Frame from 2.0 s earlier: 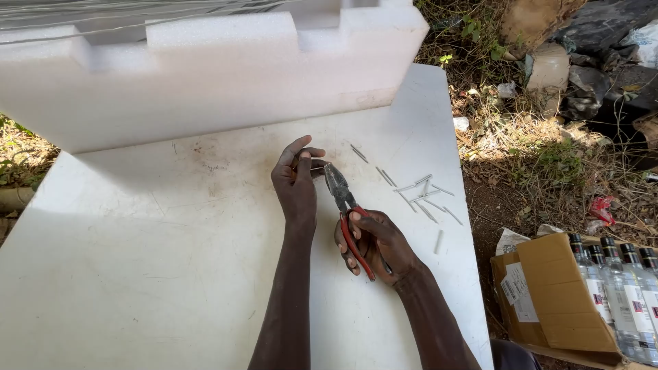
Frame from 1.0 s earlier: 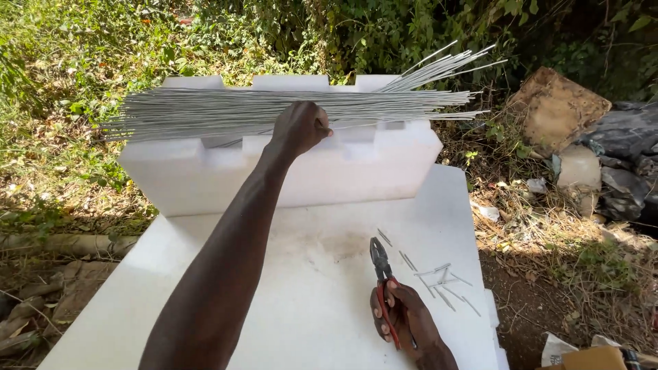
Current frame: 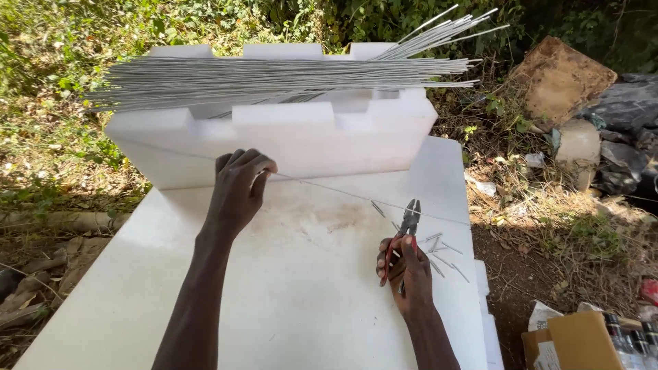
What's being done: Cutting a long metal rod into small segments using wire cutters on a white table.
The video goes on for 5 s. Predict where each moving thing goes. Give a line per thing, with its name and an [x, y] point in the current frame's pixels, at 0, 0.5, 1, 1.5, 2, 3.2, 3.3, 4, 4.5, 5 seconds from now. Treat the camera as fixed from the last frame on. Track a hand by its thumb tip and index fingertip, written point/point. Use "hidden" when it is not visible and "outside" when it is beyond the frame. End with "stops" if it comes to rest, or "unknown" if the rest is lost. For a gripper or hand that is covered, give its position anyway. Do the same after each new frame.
red-handled pliers: [407, 231] [434, 235] [421, 229] [395, 234] [394, 234] [395, 236] [395, 235] [399, 232] [399, 228] [392, 230]
long thin metal rod: [283, 177] [267, 239] [251, 224] [239, 216] [244, 209] [251, 201] [251, 202] [252, 222] [252, 225] [245, 222]
short bent wire piece: hidden hidden [357, 256] [331, 221] [326, 221] hidden hidden [362, 231] [361, 230] [353, 228]
left hand: [259, 175]/[273, 176] [271, 237]/[272, 222] [351, 231]/[366, 236] [313, 203]/[331, 204] [311, 201]/[327, 205] [329, 204]/[341, 214] [330, 204]/[344, 215] [360, 211]/[372, 218] [359, 213]/[371, 217] [350, 208]/[364, 213]
right hand: [409, 236]/[394, 252] [423, 236]/[413, 246] [417, 234]/[404, 248] [386, 246]/[377, 257] [383, 246]/[376, 255] [391, 244]/[377, 252] [391, 243]/[376, 251] [389, 241]/[383, 253] [401, 234]/[389, 259] [383, 244]/[379, 249]

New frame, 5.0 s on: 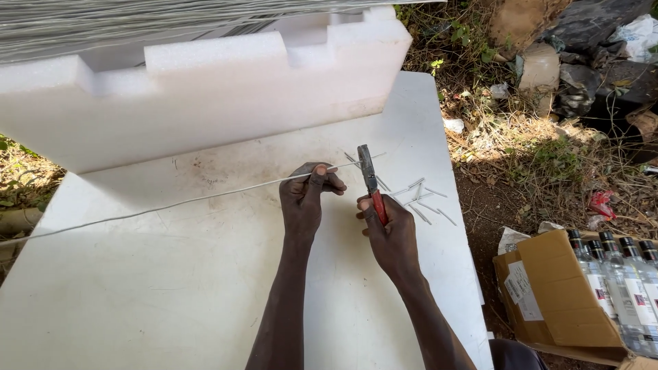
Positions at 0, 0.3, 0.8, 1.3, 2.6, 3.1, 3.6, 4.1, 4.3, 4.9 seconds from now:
red-handled pliers: [371, 185] [370, 189] [356, 198] [387, 187] [367, 192] [368, 191] [370, 190] [372, 192] [371, 191] [362, 195]
long thin metal rod: [191, 200] [188, 197] [177, 174] [176, 193] [193, 189] [193, 193] [193, 187] [196, 170] [187, 207] [179, 191]
short bent wire piece: [326, 188] [320, 187] [310, 186] [311, 182] hidden hidden hidden [334, 183] [323, 178] [319, 181]
left hand: [320, 166]/[337, 170] [312, 164]/[328, 170] [298, 160]/[320, 168] [286, 160]/[310, 158] [344, 171]/[350, 174] [342, 169]/[351, 174] [343, 171]/[352, 174] [323, 164]/[339, 165] [309, 161]/[326, 160] [303, 161]/[322, 160]
right hand: [363, 202]/[358, 208] [361, 202]/[355, 214] [364, 199]/[362, 228] [376, 202]/[378, 218] [357, 203]/[350, 210] [360, 201]/[351, 214] [370, 195]/[365, 228] [365, 206]/[358, 224] [361, 202]/[351, 212] [371, 198]/[367, 224]

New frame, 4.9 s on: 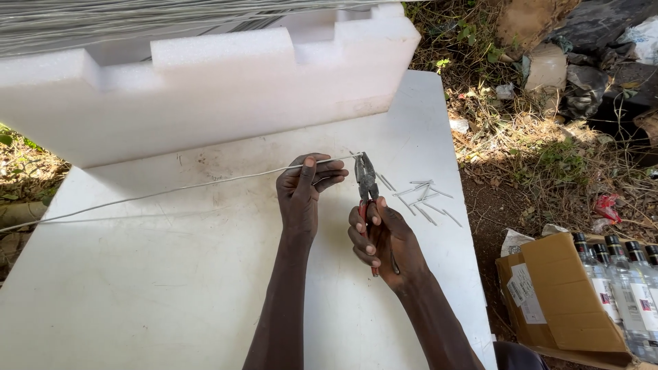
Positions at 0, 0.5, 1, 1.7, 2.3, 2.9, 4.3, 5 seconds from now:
red-handled pliers: [368, 194] [396, 192] [396, 189] [372, 191] [377, 189] [378, 188] [382, 187] [402, 187]
long thin metal rod: [185, 187] [186, 178] [183, 184] [199, 189] [205, 181] [205, 178] [195, 174] [195, 173]
short bent wire piece: [325, 179] [322, 181] [317, 180] hidden hidden hidden [312, 175] [310, 178]
left hand: [309, 159]/[328, 158] [303, 158]/[323, 160] [293, 156]/[308, 160] [336, 163]/[346, 164] [351, 170]/[360, 168] [337, 163]/[353, 164] [292, 155]/[310, 155] [285, 156]/[301, 148]
right hand: [378, 197]/[373, 224] [387, 195]/[378, 218] [391, 194]/[369, 197] [364, 204]/[353, 208] [378, 197]/[366, 224] [379, 198]/[368, 225] [384, 192]/[374, 218] [400, 193]/[391, 207]

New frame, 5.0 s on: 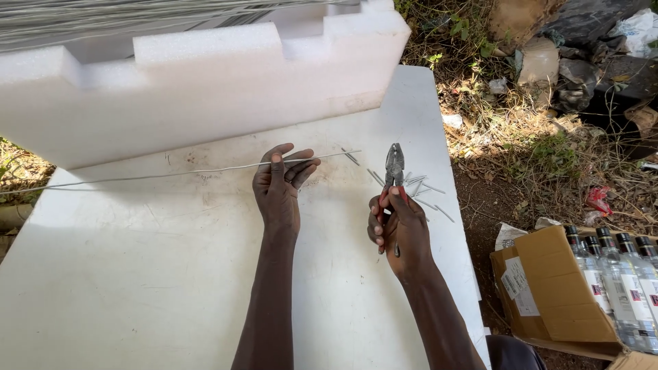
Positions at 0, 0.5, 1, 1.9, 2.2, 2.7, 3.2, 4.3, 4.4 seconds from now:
red-handled pliers: [394, 184] [379, 186] [367, 188] [370, 180] [363, 174] [373, 177] [369, 179] [377, 181] [381, 182]
long thin metal rod: [183, 173] [185, 173] [187, 180] [192, 177] [183, 181] [196, 176] [190, 177] [170, 187] [170, 185]
left hand: [275, 154]/[291, 146] [275, 154]/[298, 158] [293, 154]/[313, 158] [307, 156]/[327, 163] [298, 154]/[319, 159] [307, 156]/[328, 162] [302, 155]/[324, 161] [290, 153]/[312, 156] [290, 153]/[311, 156]
right hand: [392, 190]/[383, 205] [376, 195]/[358, 206] [359, 202]/[351, 208] [364, 188]/[353, 199] [359, 185]/[347, 202] [374, 183]/[363, 211] [364, 194]/[355, 205] [370, 196]/[377, 209] [374, 187]/[368, 211]

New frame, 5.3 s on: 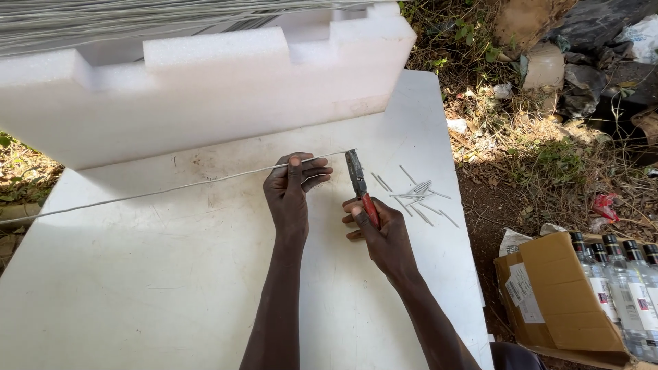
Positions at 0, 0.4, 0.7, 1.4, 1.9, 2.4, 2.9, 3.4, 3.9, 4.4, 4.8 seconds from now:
red-handled pliers: [361, 190] [371, 187] [372, 187] [378, 185] [373, 187] [372, 189] [380, 187] [392, 184] [363, 193] [368, 190] [372, 190]
long thin metal rod: [177, 187] [197, 182] [198, 182] [202, 195] [194, 197] [191, 184] [189, 190] [174, 196] [177, 208] [195, 205] [197, 203]
left hand: [293, 157]/[311, 157] [331, 164]/[349, 168] [334, 166]/[352, 168] [340, 168]/[357, 166] [309, 159]/[330, 158] [307, 160]/[329, 159] [319, 162]/[335, 163] [295, 158]/[310, 157] [308, 159]/[324, 157] [346, 169]/[354, 166] [351, 171]/[359, 171]
right hand: [353, 206]/[345, 209] [365, 199]/[353, 203] [372, 198]/[358, 218] [383, 191]/[370, 217] [371, 200]/[360, 215] [370, 198]/[365, 224] [373, 201]/[384, 211] [393, 187]/[371, 189] [358, 211]/[350, 218] [363, 203]/[353, 212] [367, 201]/[363, 227]

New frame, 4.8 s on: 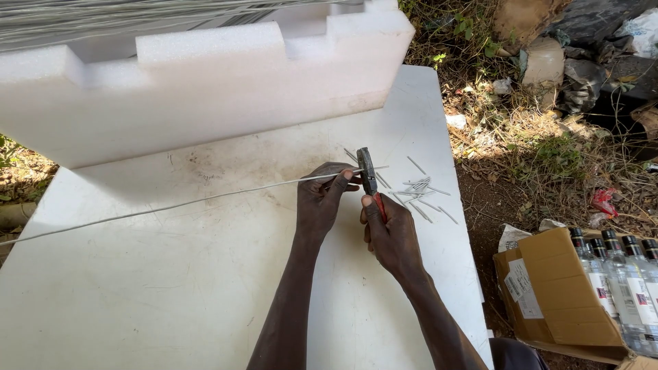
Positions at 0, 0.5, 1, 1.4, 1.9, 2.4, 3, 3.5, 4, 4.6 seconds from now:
red-handled pliers: [370, 187] [384, 182] [373, 185] [377, 185] [393, 184] [388, 183] [371, 186] [385, 181] stops
long thin metal rod: [193, 201] [204, 192] [190, 197] [194, 178] [206, 180] [213, 176] [212, 190] [225, 178] [226, 178] [216, 180]
short bent wire piece: hidden [339, 182] [320, 174] [310, 175] [308, 174] [309, 177] hidden hidden hidden hidden
short metal rod segment: hidden hidden hidden hidden [390, 151] [410, 176] stops
left hand: [349, 168]/[357, 168] [329, 162]/[344, 171] [309, 156]/[325, 162] [288, 154]/[307, 156] [290, 155]/[306, 155] [292, 155]/[309, 156] [300, 156]/[313, 154] [322, 161]/[338, 162] [322, 160]/[337, 161] [326, 162]/[342, 164]
right hand: [365, 198]/[361, 225] [380, 192]/[372, 218] [367, 199]/[356, 208] [381, 188]/[374, 215] [385, 198]/[392, 214] [380, 192]/[366, 198] [365, 202]/[358, 205] [382, 192]/[367, 198] [380, 191]/[365, 199] [393, 190]/[377, 218]

